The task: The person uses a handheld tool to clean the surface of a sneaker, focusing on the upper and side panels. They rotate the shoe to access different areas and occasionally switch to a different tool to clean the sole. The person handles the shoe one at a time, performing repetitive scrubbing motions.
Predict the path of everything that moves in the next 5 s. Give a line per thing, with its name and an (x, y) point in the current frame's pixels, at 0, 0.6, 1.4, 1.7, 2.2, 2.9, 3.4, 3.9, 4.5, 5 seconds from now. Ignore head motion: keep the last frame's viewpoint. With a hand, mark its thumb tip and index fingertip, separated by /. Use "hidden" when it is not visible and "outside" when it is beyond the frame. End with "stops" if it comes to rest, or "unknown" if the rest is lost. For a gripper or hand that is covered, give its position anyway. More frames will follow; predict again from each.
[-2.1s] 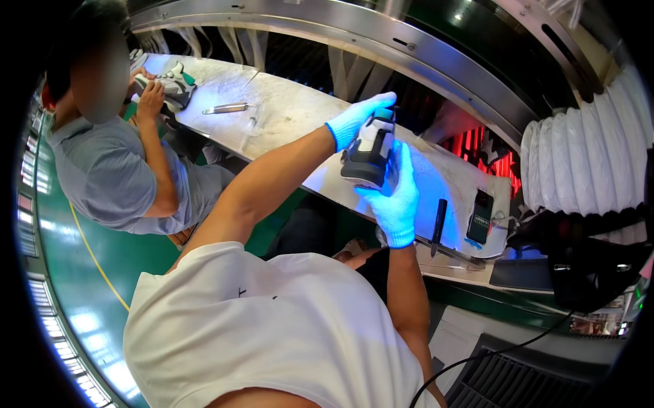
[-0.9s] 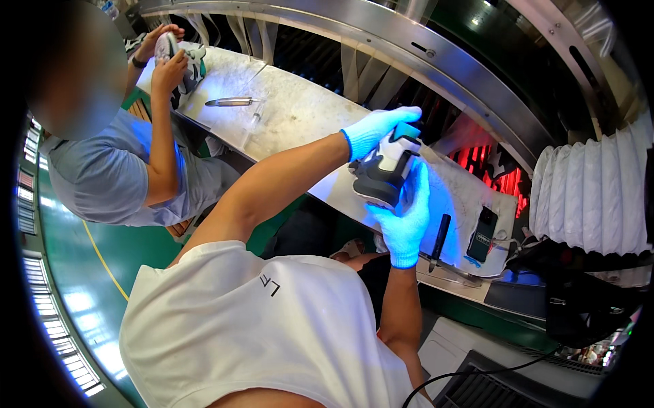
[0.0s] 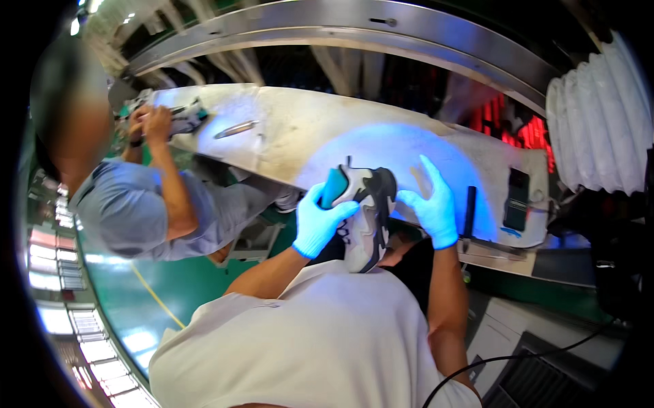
white and grey sneaker with black sole: (363, 214) (376, 214) (389, 209) (389, 208) (386, 209) (389, 200) stops
black handheld tool: (470, 215) (460, 216) (432, 188) (429, 183) (422, 175) (421, 176) (413, 172) (417, 175) (414, 172) (409, 169)
left hand: (354, 205)/(339, 188) (369, 228)/(348, 182) (381, 235)/(367, 197) (385, 229)/(368, 195) (379, 227)/(365, 194) (387, 228)/(371, 192) (389, 225)/(372, 190) (383, 229)/(369, 195) stops
right hand: (402, 195)/(419, 160) (451, 205)/(464, 199) (424, 172)/(425, 176) (422, 170)/(422, 170) (413, 165)/(412, 168) (407, 164)/(413, 168) (398, 165)/(407, 167) (402, 169)/(406, 170) (399, 164)/(403, 166) (393, 165)/(396, 166)

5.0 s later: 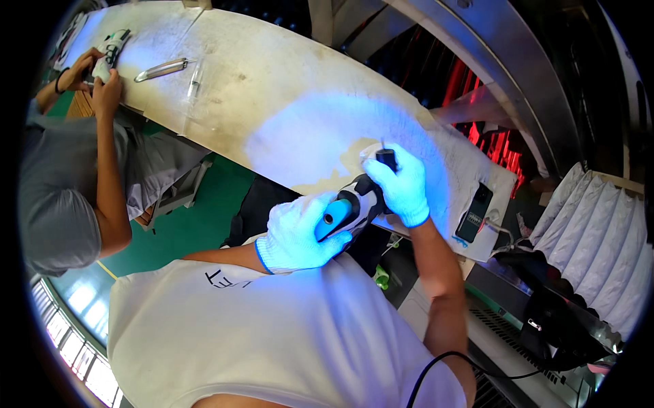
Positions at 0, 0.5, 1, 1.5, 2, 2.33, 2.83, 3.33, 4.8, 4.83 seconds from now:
white and grey sneaker with black sole: (354, 206) (353, 206) (357, 205) (353, 208) (352, 209) (353, 208) (354, 207) (360, 221) (348, 216) (355, 214)
black handheld tool: (386, 174) (379, 171) (387, 173) (385, 175) (386, 176) (392, 182) (400, 191) (409, 221) (383, 209) (387, 208)
left hand: (344, 235)/(333, 194) (346, 237)/(336, 199) (345, 236)/(336, 199) (343, 234)/(330, 196) (342, 233)/(334, 195) (338, 233)/(329, 195) (338, 230)/(332, 197) (351, 244)/(383, 238) (346, 257)/(357, 254) (351, 255)/(365, 252)
right hand: (366, 160)/(367, 157) (356, 161)/(360, 158) (371, 156)/(367, 157) (366, 160)/(363, 165) (367, 162)/(368, 165) (379, 167)/(376, 169) (387, 174)/(387, 171) (416, 197)/(407, 191) (373, 189)/(367, 189) (379, 188)/(372, 187)

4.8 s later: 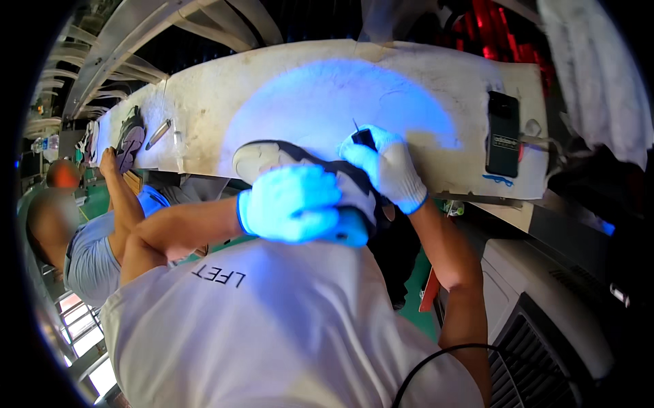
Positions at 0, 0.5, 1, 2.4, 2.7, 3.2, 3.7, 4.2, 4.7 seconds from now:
white and grey sneaker with black sole: (311, 182) (310, 162) (304, 159) (316, 177) (318, 176) (307, 175) (319, 141) (329, 139) (329, 136)
black handheld tool: (373, 165) (380, 168) (373, 159) (405, 118) stops
left hand: (330, 229)/(333, 221) (310, 207)/(311, 204) (319, 208)/(312, 202) (275, 168)/(280, 105) (278, 172)/(279, 122) (242, 168)/(267, 144) (246, 110)/(262, 110) (290, 189)/(279, 120) (318, 170)/(285, 126)
right hand: (352, 146)/(350, 149) (368, 135)/(357, 140) (346, 128)/(341, 136) (365, 196)/(365, 179) (363, 196)/(367, 182) (361, 181)/(363, 154) (362, 142)/(374, 99) (356, 145)/(365, 109) (340, 147)/(348, 115)

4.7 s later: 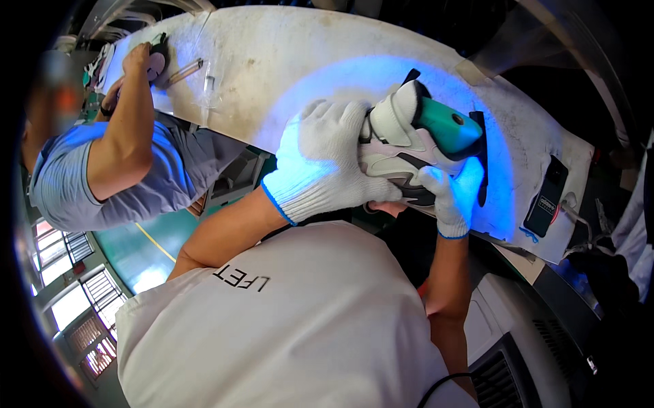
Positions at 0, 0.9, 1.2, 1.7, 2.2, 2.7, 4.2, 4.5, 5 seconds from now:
white and grey sneaker with black sole: (409, 148) (382, 137) (361, 115) (321, 106) (362, 187) (377, 203) (384, 217) (374, 218) (378, 175)
left hand: (385, 181)/(364, 119) (354, 169)/(371, 134) (315, 96)/(369, 93) (289, 99)/(344, 80) (356, 192)/(402, 156) (346, 166)/(405, 170) (359, 204)/(398, 190) (346, 193)/(393, 187) (341, 169)/(383, 147)
right hand: (418, 165)/(429, 131) (413, 184)/(438, 150) (349, 231)/(418, 175) (428, 154)/(440, 148) (450, 185)/(470, 175) (338, 290)/(438, 177) (383, 318)/(437, 240) (373, 321)/(425, 237) (341, 250)/(426, 182)

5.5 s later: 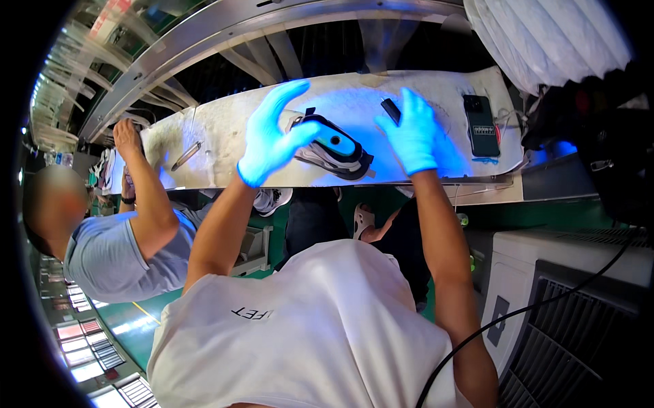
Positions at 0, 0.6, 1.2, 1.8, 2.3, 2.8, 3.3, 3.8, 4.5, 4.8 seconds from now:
white and grey sneaker with black sole: (329, 146) (321, 165) (313, 161) (309, 149) (329, 117) (336, 112) (338, 114) (323, 120) (306, 138) (295, 137)
black handheld tool: (400, 121) (381, 164) (366, 154) (411, 132) (413, 136) (385, 162) (406, 157) (409, 155) (414, 153) (414, 153)
left hand: (313, 127)/(303, 93) (300, 171)/(309, 156) (309, 181)/(315, 162) (355, 138)/(339, 133) (328, 139)/(323, 87) (315, 136)/(317, 95) (317, 135)/(318, 98) (262, 132)/(275, 123) (282, 116)/(279, 83) (276, 103)/(272, 73)
right hand: (383, 117)/(403, 94) (370, 144)/(361, 145) (354, 137)/(349, 150) (392, 114)/(409, 111) (406, 141)/(420, 126) (378, 162)/(382, 149) (397, 159)/(406, 144) (360, 111)/(379, 91) (320, 185)/(336, 139) (323, 186)/(332, 138)

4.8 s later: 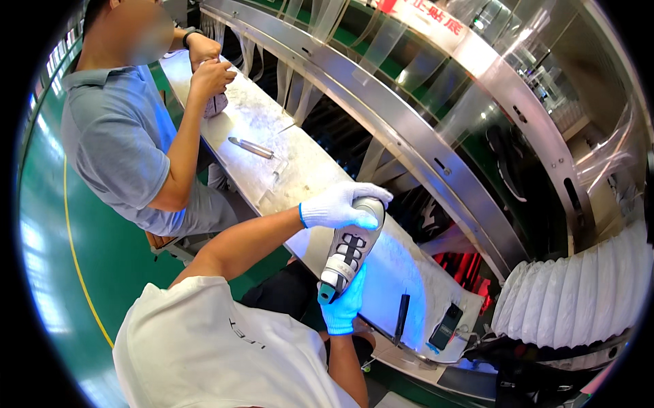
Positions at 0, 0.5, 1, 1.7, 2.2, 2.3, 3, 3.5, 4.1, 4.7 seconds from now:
white and grey sneaker with black sole: (352, 248) (363, 246) (363, 238) (364, 258) (588, 124) (586, 103) (554, 90) hidden hidden hidden
white sneaker upper on teal last: (427, 217) (427, 217) (427, 217) (427, 217) (427, 217) (427, 217) (429, 223) (394, 233) (355, 240) (330, 243)
black shoe sole: (506, 163) (506, 163) (506, 163) (506, 163) (506, 163) (506, 163) (496, 156) (491, 149) (496, 170) (386, 282)
left hand: (375, 226)/(388, 200) (361, 244)/(373, 217) (361, 212)/(378, 228) (357, 237)/(375, 246) (411, 298)/(429, 254) (383, 298)/(396, 269) (435, 231)/(432, 221) (381, 206)/(392, 215) (373, 305)/(385, 276) (347, 306)/(362, 301)
right hand: (323, 284)/(365, 266) (336, 284)/(365, 270) (363, 294)/(387, 282) (341, 313)/(382, 295) (575, 144)/(589, 170) (583, 109)/(601, 140) (500, 181)/(512, 174) (498, 177)/(503, 167) (500, 199)/(507, 191) (364, 323)/(373, 311)

